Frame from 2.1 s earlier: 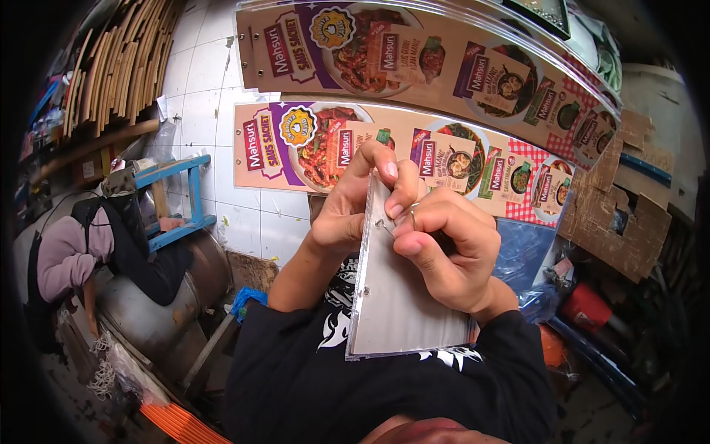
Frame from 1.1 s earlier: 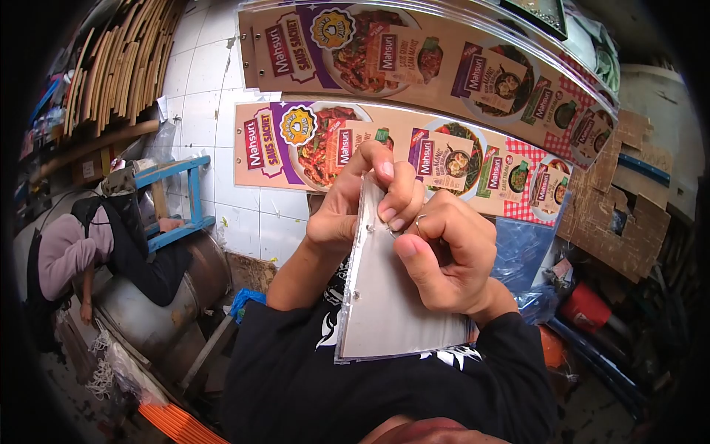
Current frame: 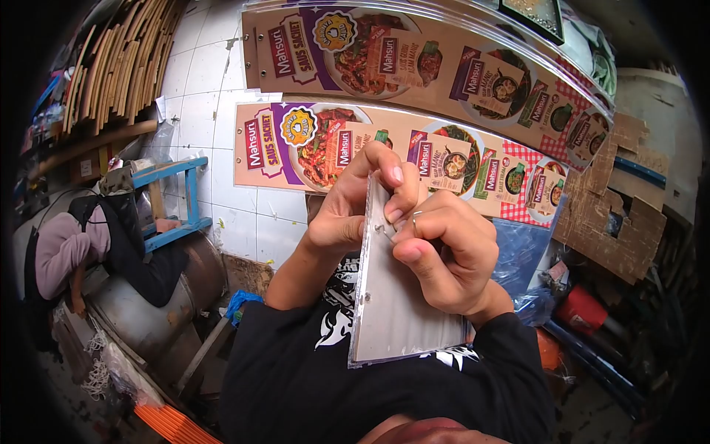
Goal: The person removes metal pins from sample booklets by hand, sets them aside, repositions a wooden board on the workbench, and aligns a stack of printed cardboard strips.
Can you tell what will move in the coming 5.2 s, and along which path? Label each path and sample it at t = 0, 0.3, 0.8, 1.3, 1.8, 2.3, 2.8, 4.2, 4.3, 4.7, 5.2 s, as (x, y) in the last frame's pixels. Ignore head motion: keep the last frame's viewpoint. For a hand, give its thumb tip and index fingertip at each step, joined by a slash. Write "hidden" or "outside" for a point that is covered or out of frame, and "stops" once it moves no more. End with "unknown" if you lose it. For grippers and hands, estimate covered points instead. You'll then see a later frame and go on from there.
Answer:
printed Mahsuri cardboard strip in plastic sleeve: (402, 300) (402, 302) (398, 310) (401, 315) (403, 318) (397, 306) (394, 316) (389, 320) (389, 320) (389, 323) (387, 329)
small bent metal pin: (412, 224) (405, 223) (415, 235) (423, 240) (416, 237) (439, 234) (416, 248) (406, 249) (409, 249) (402, 254) (400, 258)
left hand: (356, 235)/(392, 175) (357, 233)/(393, 170) (363, 236)/(394, 180) (362, 246)/(378, 203) (366, 246)/(374, 207) (352, 240)/(364, 205) (357, 248)/(369, 209) (350, 248)/(358, 218) (350, 249)/(358, 219) (349, 251)/(357, 222) (350, 255)/(357, 227)
right hand: (391, 244)/(404, 238) (388, 240)/(400, 237) (391, 243)/(412, 242) (397, 256)/(415, 255) (391, 253)/(408, 252) (409, 247)/(426, 247) (382, 267)/(404, 257) (379, 267)/(398, 256) (380, 270)/(399, 258) (375, 269)/(394, 260) (372, 268)/(392, 262)

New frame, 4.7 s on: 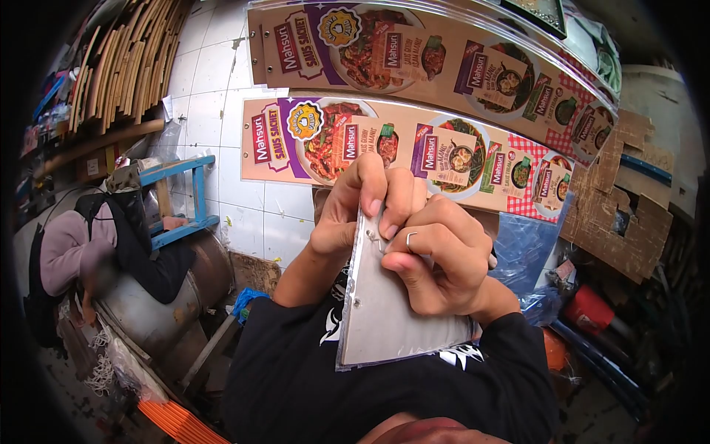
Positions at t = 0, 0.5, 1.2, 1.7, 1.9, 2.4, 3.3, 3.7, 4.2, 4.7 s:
printed Mahsuri cardboard strip in plastic sleeve: (393, 311) (392, 317) (392, 320) (404, 323) (408, 324) (402, 321) (415, 309) (403, 297) (378, 292) (431, 213)
small bent metal pin: (407, 241) (404, 245) (397, 244) (421, 244) (424, 246) (414, 247) (450, 222) (445, 198) (371, 179) (510, 205)
left hand: (353, 236)/(361, 209) (354, 240)/(362, 214) (359, 237)/(360, 235) (387, 225)/(375, 233) (390, 243)/(389, 234) (381, 220)/(358, 230) (390, 236)/(390, 219) (365, 231)/(378, 237) (299, 257)/(299, 250) (314, 191)/(325, 179)
right hand: (379, 256)/(399, 247) (376, 256)/(396, 249) (369, 262)/(386, 249) (382, 254)/(406, 247) (385, 257)/(410, 250) (379, 259)/(400, 250) (424, 240)/(433, 238) (439, 209)/(437, 213) (376, 184)/(374, 196) (503, 219)/(506, 228)

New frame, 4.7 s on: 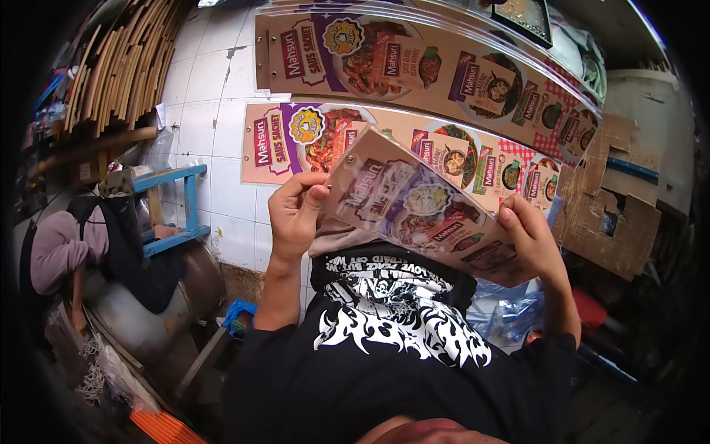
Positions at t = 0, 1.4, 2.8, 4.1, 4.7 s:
printed Mahsuri cardboard strip in plastic sleeve: (427, 213) (430, 79) (446, 73) stops
printed Mahsuri cardboard strip in plastic sleeve: (410, 141) (410, 141) (426, 162) (442, 162) (441, 167)
small bent metal pin: (501, 202) hidden hidden (454, 118) (460, 130)
left hand: (318, 189)/(327, 180) (266, 82)/(284, 73) (268, 122)/(269, 113) (409, 153)/(420, 106) (417, 162)/(430, 109)
right hand: (496, 216)/(498, 225) (576, 142)/(576, 147) (555, 137)/(556, 138) (438, 127)/(446, 123) (444, 141)/(452, 138)

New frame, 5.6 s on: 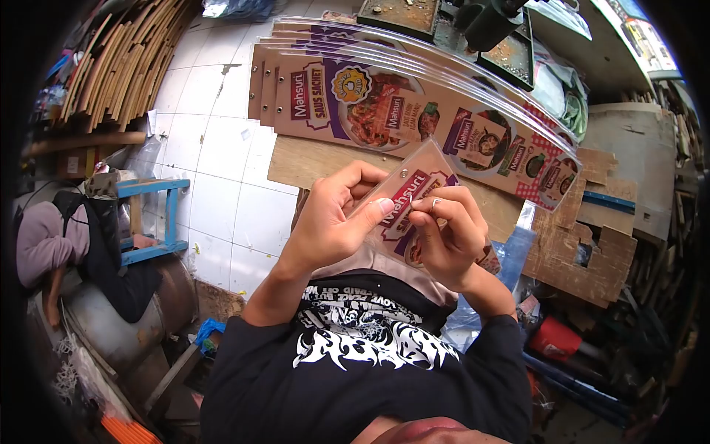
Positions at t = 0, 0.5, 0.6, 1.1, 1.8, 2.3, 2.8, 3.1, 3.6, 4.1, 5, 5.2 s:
printed Mahsuri cardboard strip in plastic sleeve: (410, 225) (434, 211) (436, 211) (438, 212) (430, 213) (402, 198) (415, 131) (418, 132) (423, 132) (431, 128) hidden hidden
small bent metal pin: (432, 204) (405, 201) (406, 202) (410, 204) (419, 198) (501, 209) (464, 98) hidden hidden hidden hidden hidden
stack of printed cardboard strips: (433, 75) (433, 75) (433, 75) (433, 75) (433, 75) (433, 75) (433, 75) (433, 75) (432, 87) (435, 103) (449, 127) (439, 123)
left hand: (386, 208)/(396, 175) (383, 215)/(391, 176) (381, 215)/(390, 180) (383, 217)/(389, 179) (367, 205)/(369, 185) (280, 179)/(287, 163) (263, 130)/(252, 127) (271, 127)/(255, 130) (268, 126)/(240, 112) (287, 92)/(260, 36) (208, 84)/(237, 56) (238, 59)/(247, 46)
right hand: (410, 210)/(422, 205) (394, 208)/(403, 205) (394, 207)/(404, 204) (394, 212)/(407, 211) (396, 207)/(406, 204) (496, 214)/(500, 215) (467, 110)/(483, 103) (394, 3)/(396, 3) (561, 178)/(605, 178) (567, 177)/(567, 160) (609, 201)/(597, 176) (597, 184)/(592, 173)

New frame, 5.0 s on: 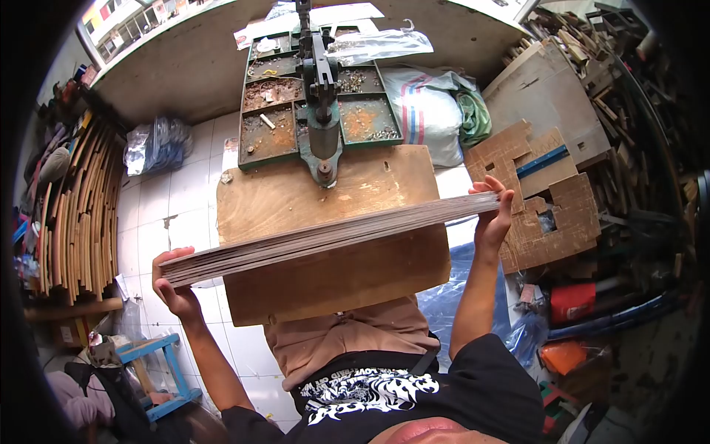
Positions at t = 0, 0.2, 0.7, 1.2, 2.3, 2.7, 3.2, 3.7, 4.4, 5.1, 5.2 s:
stack of printed cardboard strips: (333, 235) (326, 235) (330, 241) (330, 242) (318, 238) (311, 207) (328, 210) (325, 211) stops
left hand: (160, 286)/(168, 250) (169, 262)/(171, 242) (167, 255)/(171, 247) (173, 255)/(163, 233) (150, 272)/(179, 253) (144, 235)/(172, 223) (155, 233)/(175, 226) stops
right hand: (509, 192)/(490, 176) (491, 186)/(484, 178) (485, 192)/(487, 180) (486, 193)/(491, 178) (511, 190)/(484, 194) (500, 167)/(477, 173) (490, 169)/(471, 176) stops

